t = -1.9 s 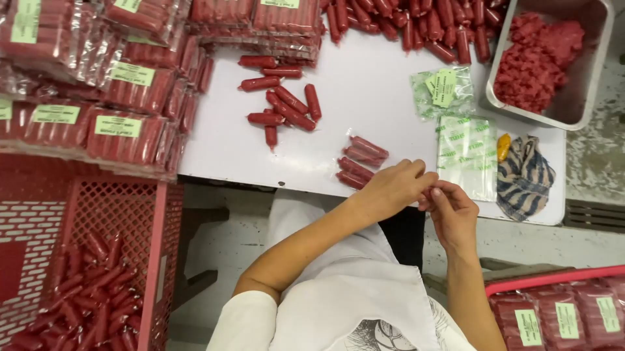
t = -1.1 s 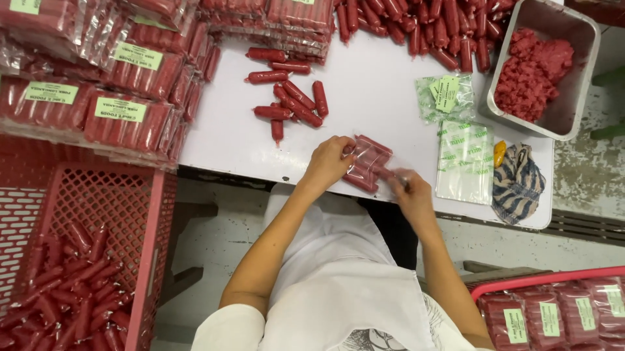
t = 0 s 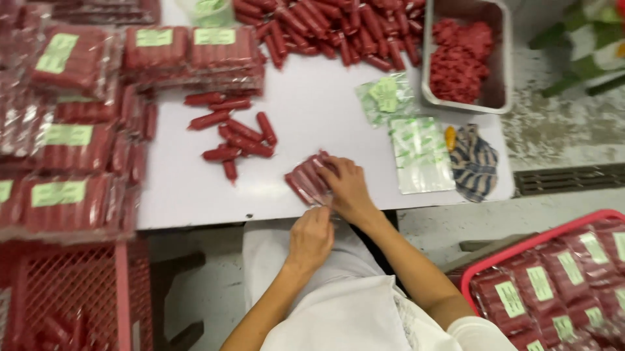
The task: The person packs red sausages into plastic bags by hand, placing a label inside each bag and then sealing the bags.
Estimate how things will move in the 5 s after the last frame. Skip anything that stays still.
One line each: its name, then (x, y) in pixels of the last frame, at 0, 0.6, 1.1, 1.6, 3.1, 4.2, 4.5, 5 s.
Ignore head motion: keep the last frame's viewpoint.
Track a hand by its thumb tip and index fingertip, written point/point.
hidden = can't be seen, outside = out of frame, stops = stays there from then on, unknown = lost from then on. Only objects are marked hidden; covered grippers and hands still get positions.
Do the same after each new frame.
clear plastic sausage bag: (311, 180) (309, 184) (315, 182) (301, 178) (322, 174) (300, 191) (293, 186) (287, 167)
green paper label: hidden hidden (382, 90) (333, 161) (330, 174) hidden hidden (284, 166)
left hand: (327, 220)/(329, 215) (334, 218)/(335, 208) (351, 226)/(345, 221) (342, 184)/(318, 161) (331, 183)/(325, 183) (302, 203)/(294, 201) (293, 174)/(283, 161) (278, 174)/(265, 154)
right hand: (316, 195)/(317, 168) (290, 142)/(279, 130) (386, 107)/(388, 93) (352, 171)/(344, 164) (345, 231)/(339, 208) (317, 199)/(312, 181) (305, 187)/(294, 181) (307, 171)/(310, 144)

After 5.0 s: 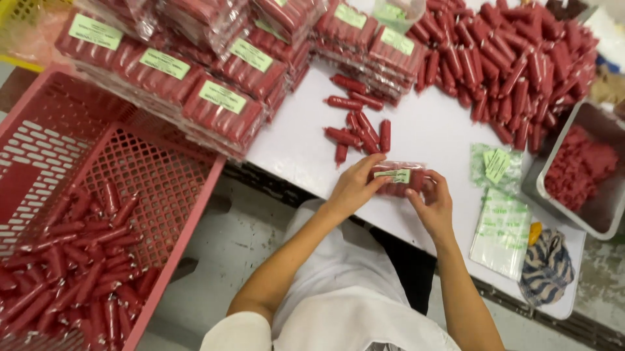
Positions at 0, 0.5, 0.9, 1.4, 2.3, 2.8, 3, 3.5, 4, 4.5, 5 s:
clear plastic sausage bag: (397, 178) (316, 11) outside hidden hidden hidden hidden hidden hidden hidden hidden
green paper label: (393, 175) outside outside hidden hidden hidden hidden hidden hidden hidden hidden
clear plastic sausage bag: hidden hidden hidden hidden (535, 261) (379, 202) (319, 197) (279, 164) stops
bunch of red sausages: (367, 133) (367, 133) (367, 133) (367, 133) (367, 133) (367, 133) (369, 142) (371, 157) (396, 164) (399, 127) (360, 125)
left hand: (387, 180)/(385, 157) (310, 152)/(308, 135) (314, 155)/(318, 145) (331, 163)/(333, 154) (502, 254)/(501, 249) (358, 205)/(359, 199) (301, 205)/(302, 207) (323, 165)/(324, 159) (322, 158)/(323, 151) stops
right hand: (407, 192)/(425, 171) outside outside (459, 211)/(458, 205) (582, 277)/(593, 272) (405, 199)/(403, 199) (388, 138)/(395, 131) (377, 167)/(377, 146) (408, 160)/(403, 151) (404, 127)/(402, 120) (367, 142)/(356, 136)

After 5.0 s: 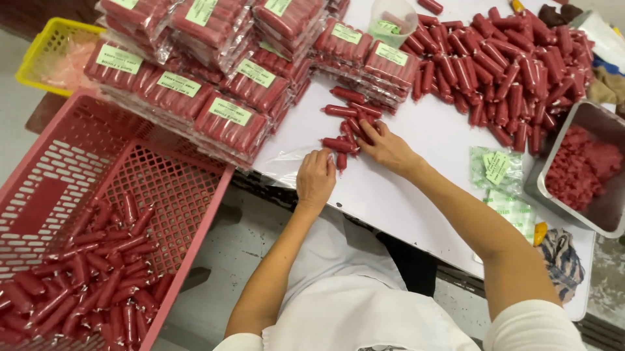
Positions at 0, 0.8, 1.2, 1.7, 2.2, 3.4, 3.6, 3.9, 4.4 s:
clear plastic sausage bag: (283, 168) (286, 164) (283, 167) (354, 170) (415, 180) (382, 168) (389, 175) (399, 185) (401, 194)
bunch of red sausages: (361, 128) (380, 171) (371, 152) (438, 200) (444, 209) (424, 210) (428, 199) (405, 190) (399, 193)
left hand: (329, 160)/(330, 154) (330, 160)/(331, 156) (330, 161)/(329, 158) (364, 180)/(368, 175) (425, 179)/(427, 178) (413, 181)/(416, 177) (427, 209)/(428, 199) (431, 215)/(434, 211) (418, 208)/(423, 191)
right hand: (369, 144)/(358, 138) (370, 149)/(375, 146) (371, 139)/(371, 132) (444, 190)/(447, 183) (456, 197)/(456, 193) (424, 220)/(427, 204) (430, 212)/(433, 200) (421, 215)/(424, 203) (413, 218)/(418, 200)

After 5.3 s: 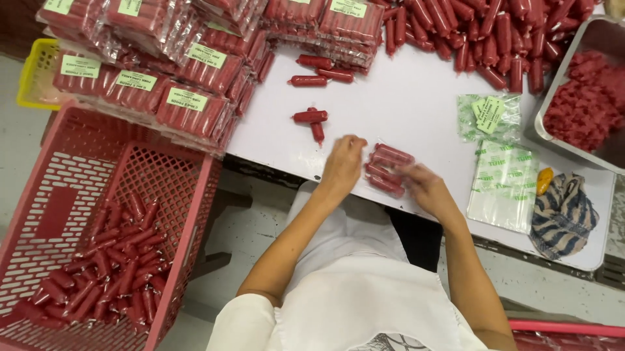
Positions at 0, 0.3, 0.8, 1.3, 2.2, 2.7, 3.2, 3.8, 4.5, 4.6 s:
clear plastic sausage bag: (389, 171) (396, 173) (399, 170) (390, 170) (396, 159) (386, 155) (383, 162) (379, 155) (363, 158) (367, 158)
bunch of red sausages: (388, 170) (391, 169) (391, 167) (391, 169) (398, 155) (386, 151) (383, 158) (379, 152) (362, 156) (366, 156)
red sausage: (311, 116) (363, 140) (480, 194) (406, 173) hidden hidden hidden hidden hidden hidden
red sausage: (335, 75) (335, 75) (335, 75) (335, 75) (335, 75) (335, 75) (335, 75) (335, 75) (337, 84) (340, 92)
left hand: (357, 155)/(366, 146) (319, 117)/(327, 104) (472, 199)/(480, 183) (382, 173)/(378, 160) (393, 155)/(398, 140) (395, 181)/(400, 172) (376, 200)/(380, 194) (393, 186)/(396, 171) (388, 192)/(394, 179) (389, 193)/(396, 178)
right hand: (406, 181)/(393, 172) (445, 188)/(442, 181) (483, 201)/(497, 191) (408, 179)/(411, 171) (384, 187)/(388, 179) (386, 193)/(405, 154) (377, 184)/(386, 158) (398, 176)/(400, 156) (340, 99)/(349, 89) (344, 108)/(350, 93)

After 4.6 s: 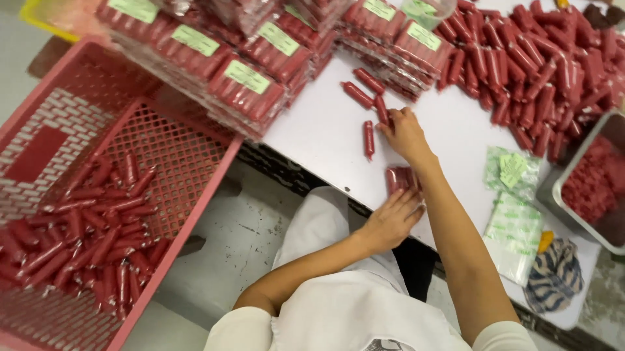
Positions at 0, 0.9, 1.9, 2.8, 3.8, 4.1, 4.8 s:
clear plastic sausage bag: (400, 181) (424, 188) (408, 186) (417, 194) (444, 183) (415, 195) (424, 178)
bunch of red sausages: (400, 179) (423, 185) (408, 182) (417, 192) (444, 183) (416, 193) (424, 178)
green paper label: hidden (519, 168) (421, 220) (420, 196) (441, 193) hidden hidden
left hand: (415, 221)/(425, 207) (454, 239)/(451, 239) (424, 229)/(418, 230) (402, 210)/(406, 201) (435, 169)/(431, 164) (401, 202)/(402, 202) (402, 178)/(414, 162)
right hand: (380, 126)/(389, 113) (519, 181)/(523, 178) (424, 231)/(418, 235) (426, 204)/(425, 209) (461, 176)/(476, 154) (426, 209)/(421, 212) (416, 189)/(434, 166)

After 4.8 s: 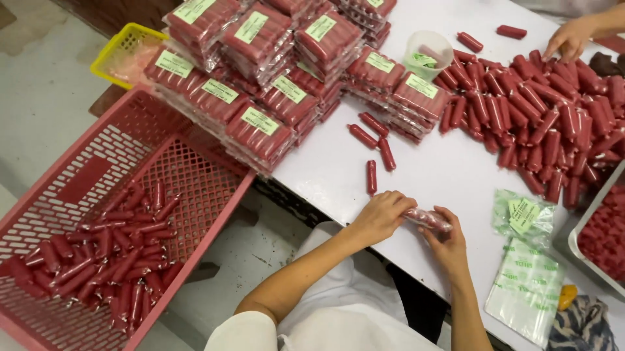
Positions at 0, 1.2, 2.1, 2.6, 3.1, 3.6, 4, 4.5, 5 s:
clear plastic sausage bag: (427, 219) (333, 21) hidden hidden hidden hidden hidden hidden hidden
bunch of red sausages: (427, 219) (333, 21) hidden hidden hidden hidden hidden hidden hidden
clear plastic sausage bag: hidden hidden (515, 298) (516, 303) (466, 289) (387, 229) (308, 193) (318, 170) (313, 168)
bunch of red sausages: (368, 130) (368, 130) (368, 130) (368, 130) (368, 130) (368, 130) (368, 130) (358, 128) (398, 145)
left hand: (404, 218)/(415, 203) (337, 179)/(344, 176) (483, 297)/(498, 295) (497, 315)/(527, 306) (434, 273)/(439, 258) (381, 234)/(373, 228) (340, 196)/(341, 199) (332, 186)/(334, 185) (332, 187)/(333, 187)
right hand: (419, 230)/(437, 208) (360, 15)/outside (513, 311)/(516, 309) (521, 314)/(518, 311) (523, 265)/(519, 262) (383, 242)/(387, 234) (377, 169)/(384, 147) (358, 141)/(356, 124) (391, 152)/(399, 138)

